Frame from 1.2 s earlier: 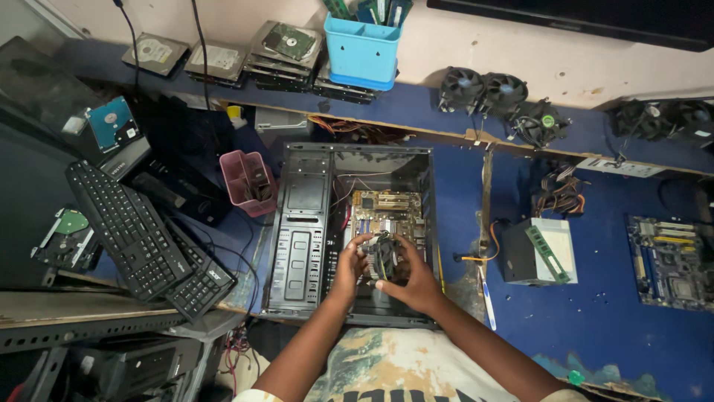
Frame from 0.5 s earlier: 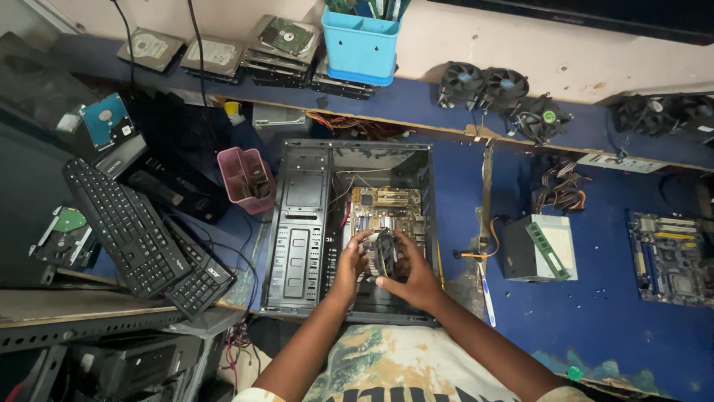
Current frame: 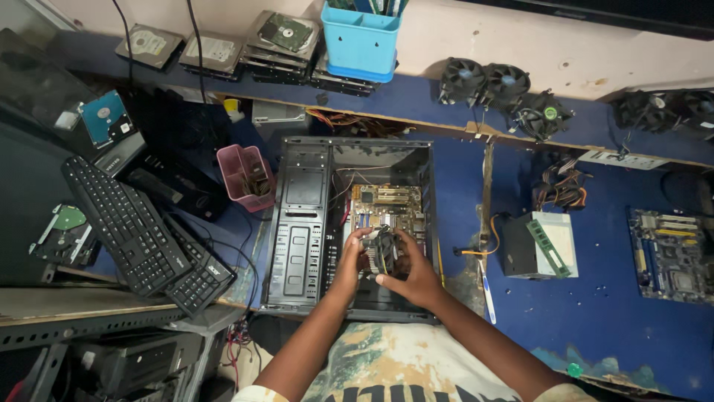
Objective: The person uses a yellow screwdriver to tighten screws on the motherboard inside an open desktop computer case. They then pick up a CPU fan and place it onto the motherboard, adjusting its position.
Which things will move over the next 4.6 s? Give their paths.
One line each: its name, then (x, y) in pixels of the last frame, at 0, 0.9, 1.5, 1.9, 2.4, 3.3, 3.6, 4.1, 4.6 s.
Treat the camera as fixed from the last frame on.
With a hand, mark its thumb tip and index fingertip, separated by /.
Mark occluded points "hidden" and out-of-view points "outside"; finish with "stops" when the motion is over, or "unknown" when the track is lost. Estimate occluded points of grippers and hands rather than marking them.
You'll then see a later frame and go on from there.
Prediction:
black CPU cooler fan: (380, 252) (366, 242) (363, 241) (364, 242) (365, 242) (391, 253) (460, 209) (465, 213) (462, 218)
left hand: (352, 238)/(369, 229) (339, 234)/(360, 232) (336, 232)/(357, 228) (337, 234)/(359, 228) (339, 233)/(361, 229) (372, 245)/(378, 228) (361, 235)/(372, 228) (367, 239)/(374, 236) (369, 241)/(376, 239)
right hand: (380, 280)/(397, 229) (381, 270)/(390, 234) (388, 265)/(398, 260) (379, 270)/(384, 235) (381, 270)/(387, 233) (387, 280)/(402, 232) (449, 235)/(472, 203) stops

